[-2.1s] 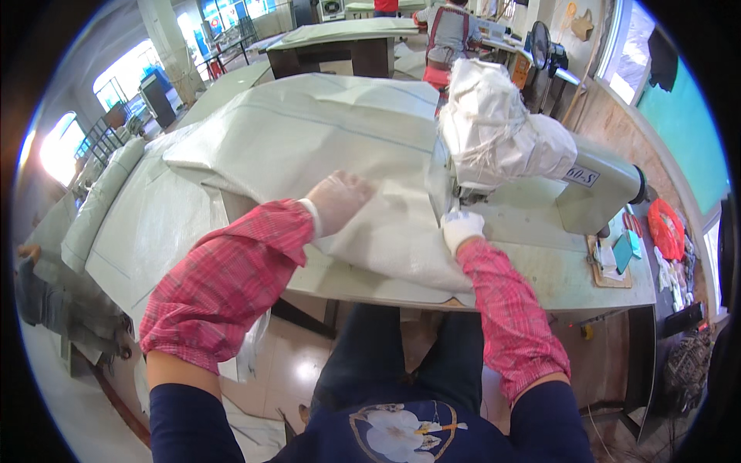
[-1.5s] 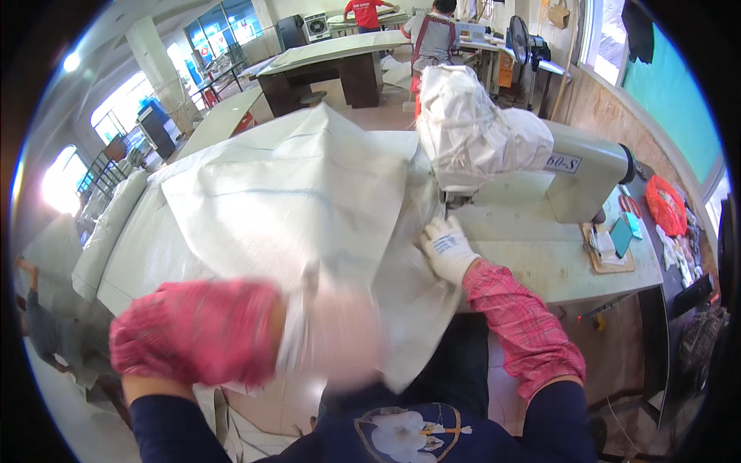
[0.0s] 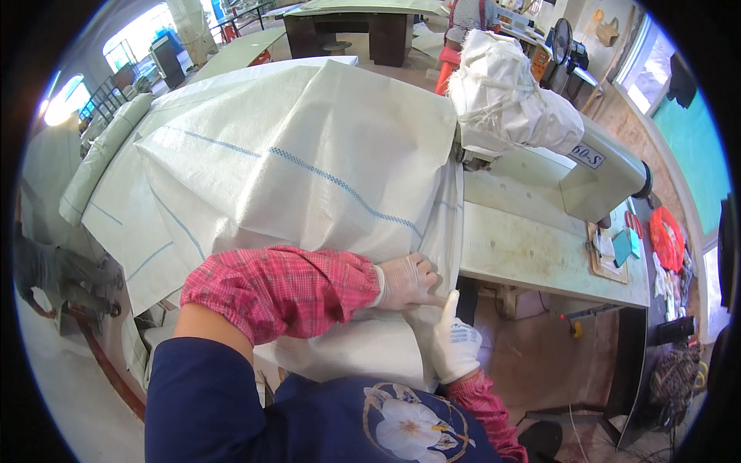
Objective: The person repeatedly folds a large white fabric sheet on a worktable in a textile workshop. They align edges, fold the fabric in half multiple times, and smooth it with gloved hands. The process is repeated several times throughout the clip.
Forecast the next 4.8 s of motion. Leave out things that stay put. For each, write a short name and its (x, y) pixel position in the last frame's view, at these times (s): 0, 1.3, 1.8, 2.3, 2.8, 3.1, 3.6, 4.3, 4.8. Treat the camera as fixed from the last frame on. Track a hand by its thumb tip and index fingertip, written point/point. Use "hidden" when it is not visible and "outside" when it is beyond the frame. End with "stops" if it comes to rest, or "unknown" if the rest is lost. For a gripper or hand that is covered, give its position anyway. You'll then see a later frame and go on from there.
white woven sack with blue stripes: (318, 191) (351, 132) (340, 162) (317, 164) (329, 185) (333, 185) (344, 122) (357, 119) (338, 177)
left hand: (416, 300)/(440, 300) (460, 246)/(465, 234) (402, 246)/(443, 231) (395, 236)/(420, 219) (425, 278)/(445, 266) (421, 291)/(441, 289) (386, 203)/(396, 196) (483, 374)/(492, 348) (407, 270)/(426, 249)
right hand: (439, 329)/(458, 294) (435, 253)/(389, 241) (412, 338)/(399, 318) (407, 348)/(405, 332) (453, 299)/(475, 277) (439, 315)/(462, 287) (444, 289)/(453, 265) (402, 281)/(397, 262) (423, 354)/(425, 354)

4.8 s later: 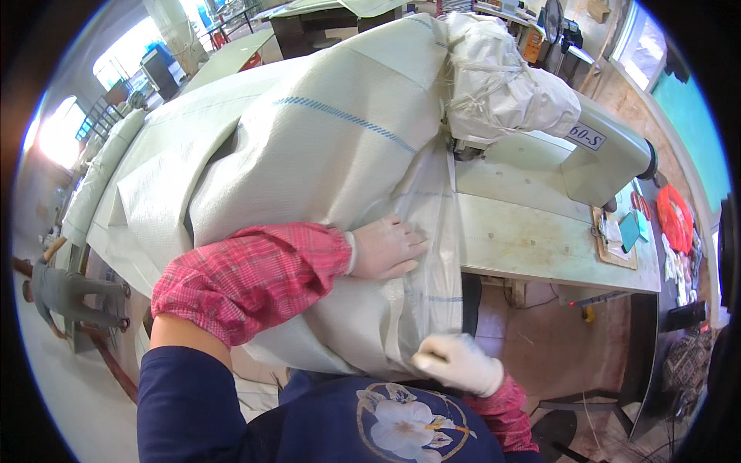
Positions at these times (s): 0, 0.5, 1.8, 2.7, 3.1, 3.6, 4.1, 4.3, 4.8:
white woven sack with blue stripes: (324, 179) (319, 184) (324, 140) (320, 135) (310, 150) (308, 162) (306, 166) (303, 152) (316, 139)
left hand: (403, 268)/(421, 246) (414, 270)/(429, 246) (432, 366)/(424, 357) (361, 189)/(396, 168) (406, 217)/(419, 197) (405, 228)/(421, 208) (413, 229)/(435, 214) (416, 225)/(436, 209) (427, 239)/(436, 224)
right hand: (421, 355)/(424, 354) (445, 292)/(447, 279) (374, 266)/(376, 257) (426, 302)/(423, 288) (437, 213)/(447, 212) (442, 193)/(439, 184) (444, 265)/(434, 229) (443, 263)/(433, 237) (442, 248)/(441, 221)

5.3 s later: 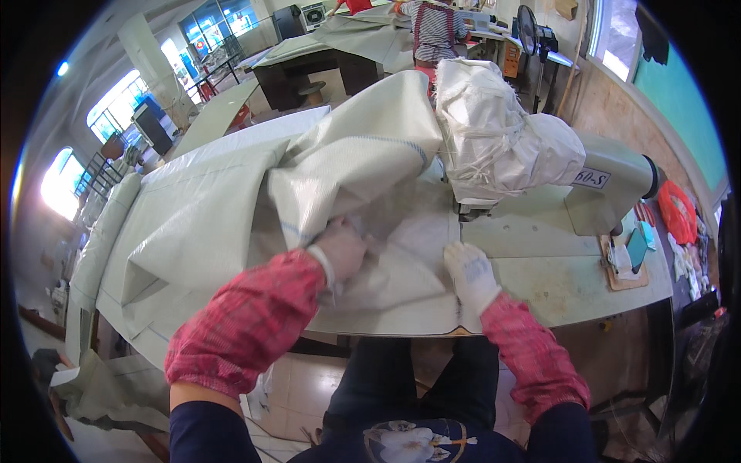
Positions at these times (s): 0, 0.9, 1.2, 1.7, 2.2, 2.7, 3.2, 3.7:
white woven sack with blue stripes: (324, 208) (177, 440) (177, 440) hidden hidden hidden hidden hidden
white woven sack with blue stripes: (162, 197) (162, 197) (204, 240) (207, 242) (260, 250) (263, 246) (259, 234) (283, 230)
left hand: (350, 262)/(352, 255) (301, 422)/(298, 407) (264, 277)/(254, 277) (264, 240)/(271, 252) (399, 255)/(404, 246) (372, 229)/(371, 243) (319, 210)/(335, 212) (249, 202)/(260, 195)
right hand: (452, 273)/(446, 259) (481, 279)/(477, 262) (485, 282)/(480, 267) (489, 279)/(485, 263) (402, 289)/(400, 253) (411, 253)/(408, 251) (415, 259)/(422, 243) (405, 253)/(405, 243)

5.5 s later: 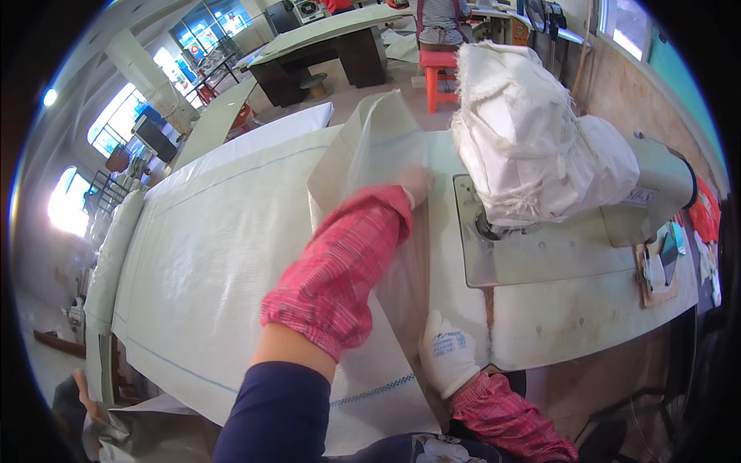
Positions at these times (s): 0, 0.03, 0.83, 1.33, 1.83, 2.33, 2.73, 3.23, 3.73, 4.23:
white woven sack with blue stripes: (266, 255) (267, 250) (302, 272) (336, 269) (295, 408) (319, 371) (327, 312) (336, 314) (340, 322) (350, 269)
left hand: (434, 182)/(423, 181) (433, 182)/(423, 183) (472, 226)/(465, 216) (417, 227)/(388, 223) outside (315, 447)/(300, 437) (467, 452)/(502, 411) (454, 389)/(459, 355) (455, 417)/(474, 393) (396, 308)/(394, 291)
right hand: (430, 329)/(434, 312) (430, 341)/(435, 320) (460, 415)/(479, 375) (483, 252)/(487, 239) outside/(415, 457) (566, 462)/(592, 460) outside (492, 383)/(480, 386) (481, 410)/(500, 379) (478, 395)/(494, 362)

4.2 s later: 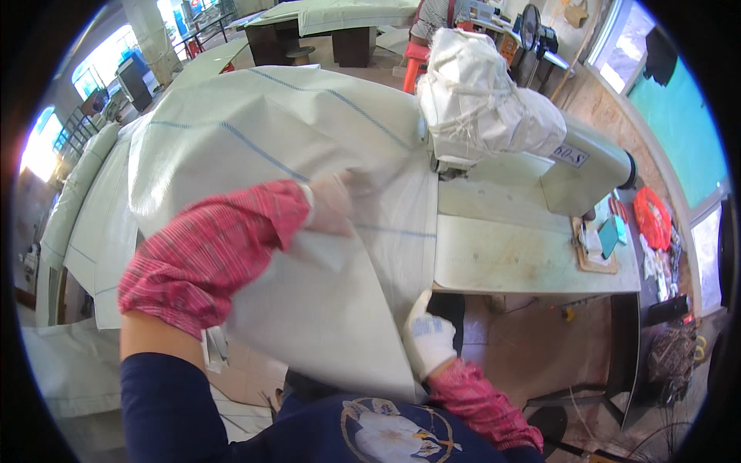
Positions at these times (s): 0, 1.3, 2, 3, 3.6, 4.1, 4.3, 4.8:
white woven sack with blue stripes: (313, 185) (302, 190) (292, 210) (303, 194) (308, 163) (298, 204) (297, 214) (300, 222)
left hand: (346, 226)/(347, 212) (416, 264)/(424, 226) (391, 303)/(408, 283) (357, 197)/(368, 186) (447, 330)/(470, 292) (373, 281)/(398, 256) (386, 288)/(418, 268) (391, 318)/(426, 317)
right hand: (418, 327)/(433, 294) (415, 315)/(411, 319) (428, 324)/(422, 317) (430, 275)/(434, 248) (358, 370)/(344, 353) (443, 308)/(443, 304) (418, 313)/(412, 308) (419, 350)/(437, 310)

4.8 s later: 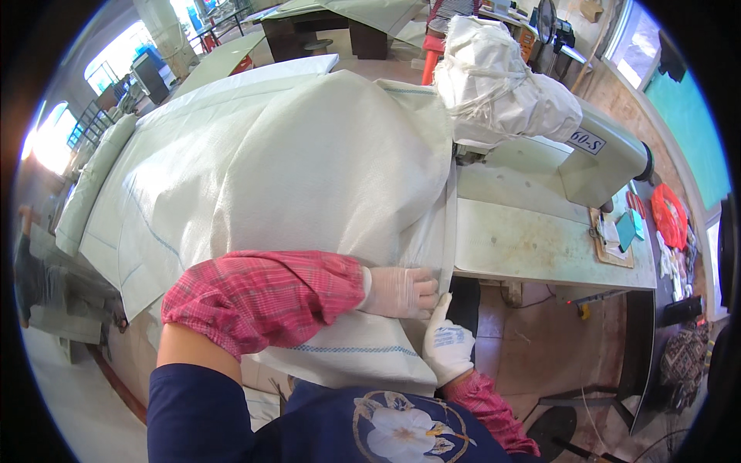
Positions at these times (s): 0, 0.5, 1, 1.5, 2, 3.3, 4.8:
white woven sack with blue stripes: (318, 203) (319, 148) (360, 135) (329, 202) (333, 207) (364, 117) (320, 187)
left hand: (407, 301)/(443, 301) (314, 158)/(317, 155) (457, 289)/(500, 274) (417, 289)/(428, 263) (419, 307)/(435, 295) (480, 264)/(485, 252) (416, 228)/(435, 203)
right hand: (434, 336)/(454, 296) (437, 192)/(446, 183) (381, 374)/(377, 368) (471, 321)/(470, 305) (438, 327)/(465, 292) (421, 302)/(420, 274) (447, 266)/(438, 232)

